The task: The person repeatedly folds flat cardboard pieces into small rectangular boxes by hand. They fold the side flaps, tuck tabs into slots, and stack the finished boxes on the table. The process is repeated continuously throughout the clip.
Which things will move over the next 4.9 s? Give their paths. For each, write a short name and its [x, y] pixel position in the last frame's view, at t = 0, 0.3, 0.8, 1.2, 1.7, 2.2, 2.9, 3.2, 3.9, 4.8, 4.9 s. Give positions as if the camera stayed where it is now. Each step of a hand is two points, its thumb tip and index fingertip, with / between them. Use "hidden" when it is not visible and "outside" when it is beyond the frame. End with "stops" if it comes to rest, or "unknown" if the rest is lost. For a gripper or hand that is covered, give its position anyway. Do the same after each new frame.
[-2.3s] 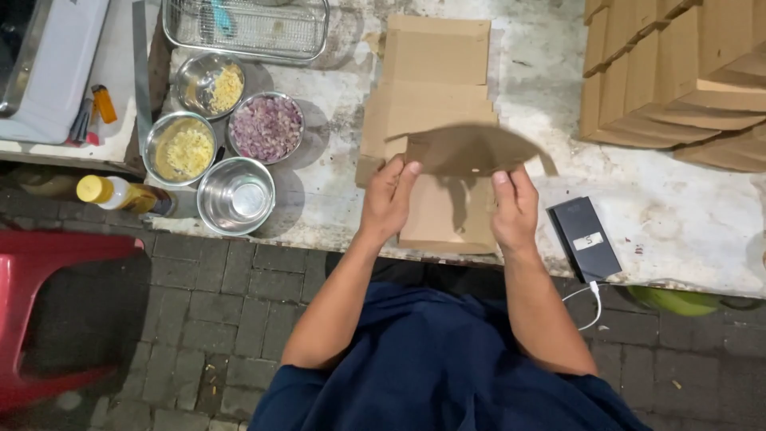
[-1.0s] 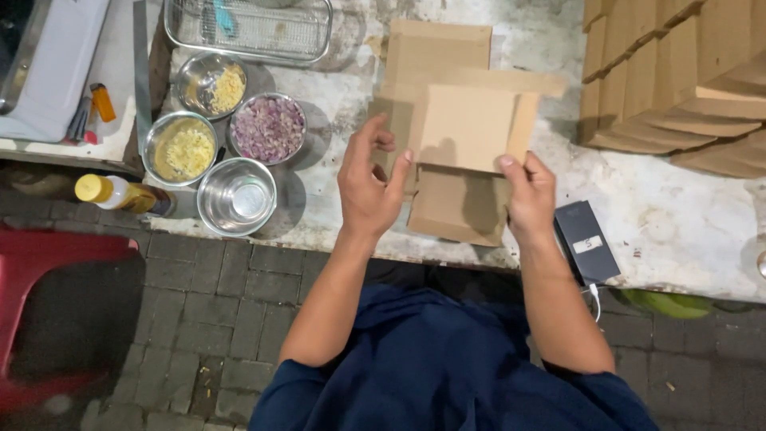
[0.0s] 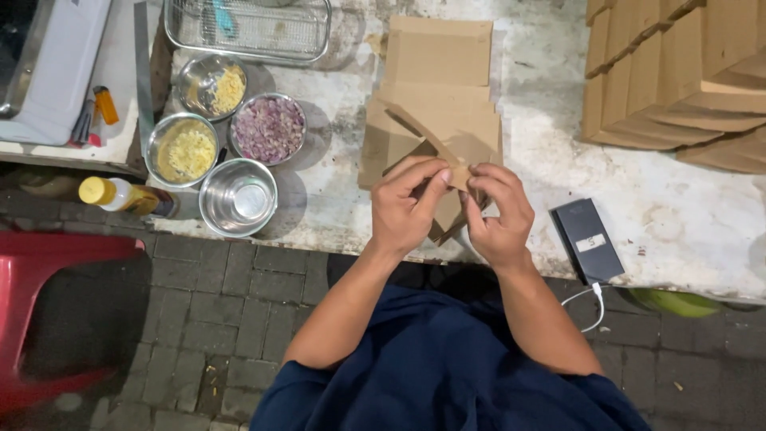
brown cardboard box: [438, 174] [433, 164] [425, 163] [421, 162] [434, 169] [438, 178] [468, 181] [496, 183] [488, 150] [474, 169] [463, 166]
left hand: [443, 168]/[452, 169] [454, 178]/[450, 170] [460, 187]/[459, 183] [456, 192]/[461, 189] [455, 189]/[450, 175] [457, 189]/[446, 174] [406, 152]/[403, 147] [463, 190]/[467, 191] [468, 189]/[463, 186] [435, 178]/[432, 163] [419, 169]/[416, 159]
right hand: [459, 188]/[470, 179] [479, 183]/[480, 181] [469, 185]/[475, 180] [459, 190]/[468, 184] [462, 197]/[481, 171] [453, 197]/[460, 179] [553, 146]/[581, 129] [496, 199]/[498, 158] [487, 190]/[479, 185] [461, 201]/[466, 170] [485, 185]/[502, 151]

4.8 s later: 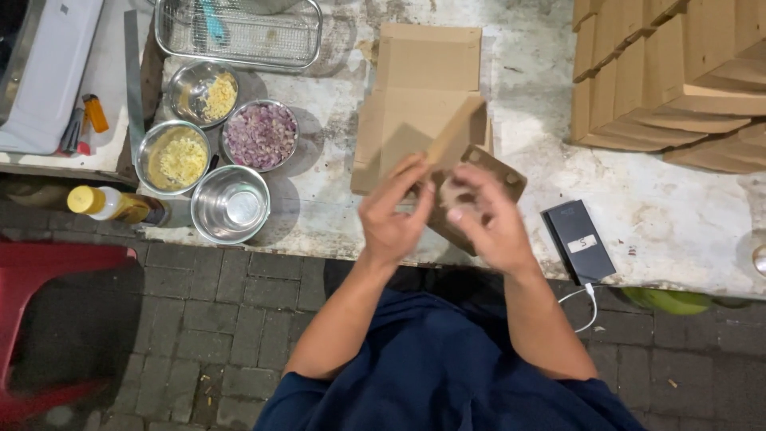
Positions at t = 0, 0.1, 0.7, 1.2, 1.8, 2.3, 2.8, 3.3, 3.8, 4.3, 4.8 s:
brown cardboard box: [467, 174] [456, 170] [429, 161] [446, 165] [448, 163] outside outside hidden hidden hidden hidden
brown cardboard box: [421, 105] [421, 105] [421, 105] [421, 105] [421, 105] [421, 105] [421, 105] [421, 105] [433, 121] [426, 117] [434, 117]
left hand: [428, 183]/[425, 168] [413, 174]/[409, 164] [375, 188]/[371, 168] [426, 213]/[428, 193] [464, 221]/[469, 206] [446, 218]/[448, 210] [437, 217]/[438, 214] [444, 226]/[442, 200] [440, 200]/[444, 189] [463, 193]/[460, 188] [434, 198]/[433, 201]
right hand: [454, 206]/[459, 175] [478, 189]/[494, 155] [461, 189]/[485, 178] [439, 212]/[454, 167] [458, 199]/[493, 159] outside outside [564, 127]/[590, 112] [484, 185]/[491, 170] [474, 157]/[473, 162] [465, 181]/[462, 185]

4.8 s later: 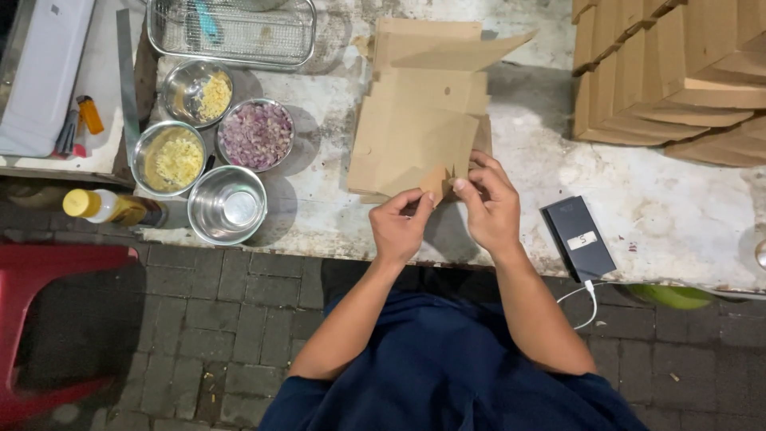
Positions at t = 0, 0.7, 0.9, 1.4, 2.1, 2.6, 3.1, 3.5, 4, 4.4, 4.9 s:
brown cardboard box: [425, 114] [382, 127] [374, 131] [405, 116] [451, 133] [407, 125] [430, 108] [441, 111] [446, 106] [462, 129] [454, 134]
left hand: [431, 195]/[430, 197] [440, 199]/[439, 191] [441, 200]/[439, 187] [459, 189]/[455, 174] [374, 179]/[350, 161] [393, 181]/[396, 170] [422, 192]/[416, 178] [423, 193]/[419, 181] [442, 197]/[435, 184] [403, 189]/[400, 174] [394, 188]/[393, 170]
right hand: [461, 177]/[458, 181] [452, 191]/[454, 198] [460, 200]/[449, 198] [459, 200]/[471, 200] [518, 183]/[524, 185] [430, 209]/[426, 199] [439, 186]/[436, 190] [438, 196]/[436, 189] [445, 201]/[440, 188] [513, 186]/[522, 183] [507, 151]/[524, 128]

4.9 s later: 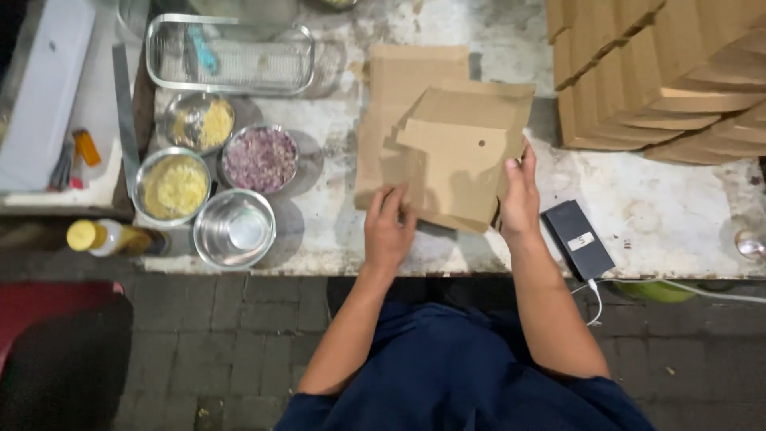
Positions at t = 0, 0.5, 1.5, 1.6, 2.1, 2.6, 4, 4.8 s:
brown cardboard box: [461, 150] [441, 148] [429, 152] [425, 150] [437, 146] [422, 170] [412, 225] [425, 215]
left hand: [406, 204]/[404, 187] [457, 210]/[456, 205] [455, 225]/[448, 204] [454, 222]/[448, 203] [446, 213]/[452, 209] [452, 205]/[460, 197] [448, 205]/[453, 205] [450, 206]/[439, 196]
right hand: [513, 163]/[524, 141] [478, 212]/[478, 194] [459, 220]/[469, 224] [460, 219]/[466, 221] [448, 220]/[464, 208] [474, 199]/[487, 187] [466, 202]/[468, 210] [455, 213]/[478, 179]

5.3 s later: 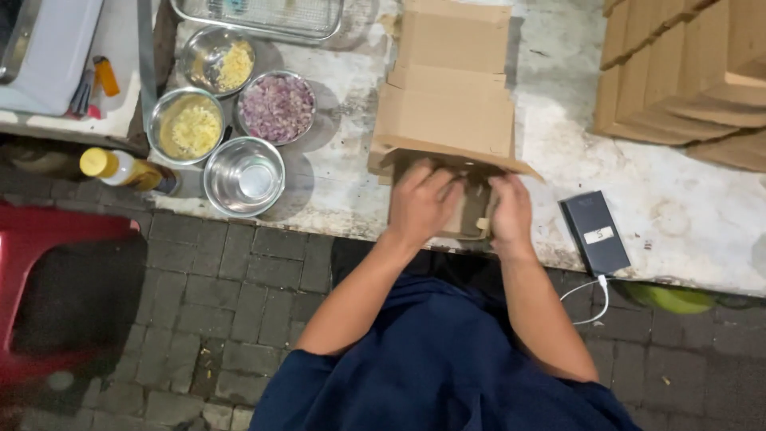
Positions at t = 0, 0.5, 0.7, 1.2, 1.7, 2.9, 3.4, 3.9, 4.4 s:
brown cardboard box: [457, 186] [483, 173] [485, 132] [525, 166] [524, 166] [521, 184] [501, 181] [508, 150] [464, 136]
left hand: [461, 181]/[457, 177] [464, 185]/[431, 136] [461, 167]/[409, 123] [501, 209]/[486, 195] [476, 184]/[477, 183] [472, 159]/[470, 138] [440, 153]/[462, 133] [469, 132]/[446, 90] [496, 175]/[492, 171]
right hand: [494, 177]/[490, 169] [519, 173]/[520, 167] [544, 164]/[571, 164] [519, 173]/[527, 169] [524, 175]/[514, 184] [538, 188]/[543, 190] [575, 187]/[551, 142] [545, 167]/[592, 152] [506, 184]/[505, 173]

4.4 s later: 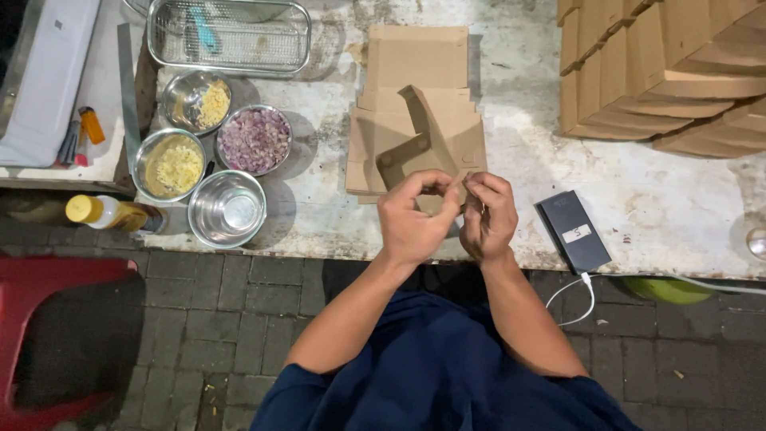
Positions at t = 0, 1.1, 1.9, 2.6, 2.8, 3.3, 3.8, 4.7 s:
brown cardboard box: [424, 153] [416, 160] [402, 166] [442, 179] [449, 186] [459, 189] [472, 189] [418, 135]
left hand: [457, 187]/[451, 183] [447, 190]/[450, 194] [439, 195]/[446, 199] [415, 179]/[424, 175] [399, 167]/[399, 159] [428, 192]/[425, 190] [446, 194]/[443, 189] [364, 159]/[354, 159]
right hand: [470, 194]/[468, 184] [459, 196]/[466, 195] [448, 198]/[458, 192] [480, 183]/[490, 174] [509, 161]/[516, 153] [452, 185]/[457, 181] [457, 191]/[463, 189] [474, 202]/[508, 179]

